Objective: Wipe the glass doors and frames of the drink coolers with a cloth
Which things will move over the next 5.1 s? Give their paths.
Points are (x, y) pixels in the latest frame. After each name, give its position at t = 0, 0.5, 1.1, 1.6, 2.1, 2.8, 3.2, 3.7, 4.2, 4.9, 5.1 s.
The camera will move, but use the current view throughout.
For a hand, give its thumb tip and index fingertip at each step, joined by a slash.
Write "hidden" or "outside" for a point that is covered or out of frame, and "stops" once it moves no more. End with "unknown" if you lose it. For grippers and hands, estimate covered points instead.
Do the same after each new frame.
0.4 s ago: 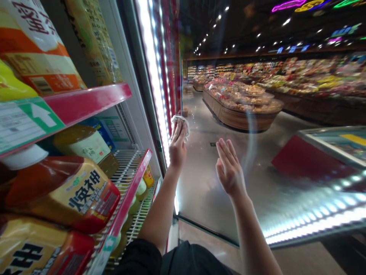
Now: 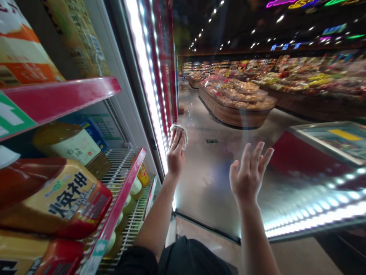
white cleaning cloth: (179, 135) (168, 135) (175, 145) (179, 142) (188, 148) (195, 140) (202, 145) (205, 143) (208, 140) (207, 148) (216, 147)
glass cooler door with LED strips: (240, 122) (232, 127) (233, 127) (235, 126) (238, 128) (239, 128) (241, 128) (242, 127) stops
left hand: (179, 146)/(184, 132) (170, 145)/(173, 131) (177, 152)/(176, 137) (181, 151)/(182, 137) (189, 158)/(194, 145) (192, 156)/(202, 144) (195, 157)/(206, 146) (200, 157)/(210, 147) (207, 154)/(214, 142) (209, 159)/(214, 148) (213, 160)/(221, 151)
right hand: (237, 161)/(250, 145) (233, 162)/(249, 143) (234, 161)/(248, 142) (235, 160)/(248, 141) (226, 158)/(241, 142) (232, 162)/(243, 144) (237, 160)/(255, 144) (239, 161)/(255, 143) (239, 162)/(255, 144) (266, 145)/(274, 127) (267, 144)/(283, 125)

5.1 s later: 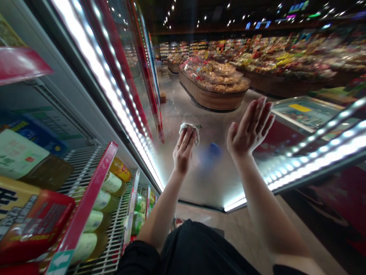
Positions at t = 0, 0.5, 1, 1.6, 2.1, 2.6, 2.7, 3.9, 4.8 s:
white cleaning cloth: (190, 131) (194, 131) (195, 132) (197, 140) (212, 144) (231, 144) (244, 139) (223, 122) (243, 116)
glass cooler door with LED strips: (214, 107) (223, 98) (225, 101) (238, 108) (241, 112) (237, 111) (237, 111) (217, 100) (208, 101)
left hand: (189, 145)/(194, 134) (192, 145)/(198, 133) (196, 145)/(202, 133) (202, 148)/(200, 137) (214, 151)/(213, 139) (231, 152)/(237, 140) (240, 150)/(252, 139) (228, 132)/(230, 121) (240, 127)/(251, 117)
right hand: (234, 122)/(247, 101) (233, 126)/(251, 104) (258, 138)/(278, 118) (264, 146)/(285, 127) (304, 161)/(331, 147) (291, 161)/(293, 144) (290, 159)/(288, 144) (267, 130)/(263, 118) (263, 124)/(268, 110)

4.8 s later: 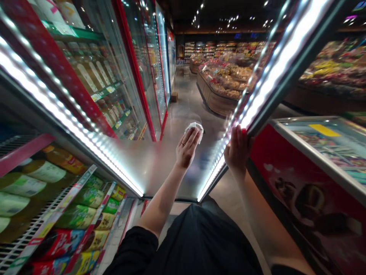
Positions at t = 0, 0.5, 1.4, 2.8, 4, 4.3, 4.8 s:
white cleaning cloth: (196, 131) (205, 133) (225, 127) (217, 145) (193, 145) (185, 149) (188, 151)
glass cooler door with LED strips: (166, 107) (169, 107) (170, 108) (172, 97) (172, 105) stops
left hand: (193, 143)/(202, 133) (202, 144)/(212, 135) (218, 141)/(230, 132) (214, 156)/(222, 150) (184, 155)/(195, 150) (178, 157)/(188, 154) (180, 158)/(191, 155)
right hand: (229, 145)/(233, 128) (226, 141)/(235, 126) (229, 146)/(231, 130) (228, 153)/(231, 138) (217, 152)/(224, 137) stops

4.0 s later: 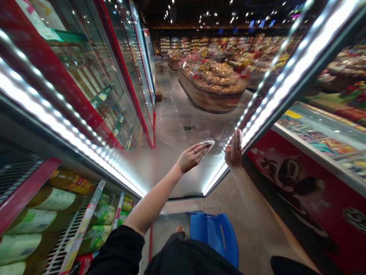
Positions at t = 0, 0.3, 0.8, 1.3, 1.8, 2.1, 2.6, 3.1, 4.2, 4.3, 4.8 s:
white cleaning cloth: (208, 144) (200, 148) (202, 150) (199, 143) (198, 142) (224, 140) (203, 141) (174, 156) (153, 155) (146, 157) (149, 157)
glass cooler door with LED strips: (177, 107) (175, 107) (176, 108) (174, 107) (173, 108) (172, 111) (177, 113) (174, 155) (205, 186) (207, 187) (205, 182)
left hand: (201, 154)/(210, 148) (194, 157)/(204, 152) (196, 157)/(206, 152) (192, 152)/(204, 147) (193, 150)/(204, 143) (219, 148)/(228, 142) (199, 153)/(207, 145) (173, 160)/(181, 156) (152, 158)/(158, 151) (148, 159)/(151, 150) (150, 160)/(153, 151)
right hand: (227, 146)/(231, 132) (227, 145)/(230, 131) (226, 144)/(229, 131) (224, 142)/(228, 127) (232, 146)/(236, 133) (235, 149)/(236, 136) (211, 154)/(215, 146) (186, 165)/(186, 170) (197, 184)/(201, 193) (197, 185)/(203, 195) (201, 182)/(206, 192)

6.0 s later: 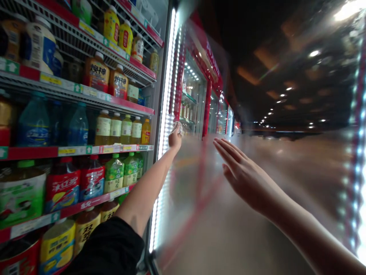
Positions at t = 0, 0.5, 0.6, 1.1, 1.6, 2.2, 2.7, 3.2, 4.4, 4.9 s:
white cleaning cloth: (178, 128) (169, 122) (169, 118) (169, 123) (173, 135) (181, 141) (183, 136) (185, 137) (191, 137) (207, 132)
glass cooler door with LED strips: (237, 105) (225, 105) (224, 106) (220, 112) (228, 113) (235, 115) (228, 116) (227, 115) (230, 116) (242, 109)
left hand: (178, 134)/(181, 120) (171, 127)/(173, 115) (170, 123)/(172, 112) (169, 130)/(171, 118) (173, 142)/(177, 129) (183, 149)/(186, 136) (183, 146)/(188, 131) (185, 147)/(190, 132) (191, 147)/(198, 131) (205, 145)/(215, 128)
right hand: (223, 163)/(214, 137) (207, 157)/(196, 136) (206, 155)/(193, 136) (211, 156)/(198, 142) (216, 158)/(204, 145) (260, 199)/(247, 186) (253, 191)/(241, 179) (256, 193)/(244, 180) (251, 190)/(240, 178) (277, 189)/(267, 174)

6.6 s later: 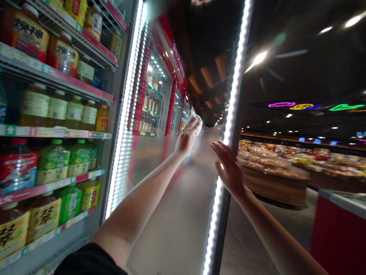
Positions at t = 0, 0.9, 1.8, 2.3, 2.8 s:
white cleaning cloth: (195, 125) (218, 122) (218, 136) (216, 145) (213, 150)
glass cooler door with LED strips: (178, 101) (178, 101) (180, 107) (179, 108) (180, 111)
left hand: (191, 133)/(204, 121) (207, 130)/(229, 118) (209, 143)/(228, 137) (208, 150)/(226, 146) (205, 155)/(221, 152)
right hand: (218, 158)/(214, 145) (222, 159)/(221, 145) (227, 159)/(224, 143) (229, 159)/(225, 144) (228, 159)/(220, 143)

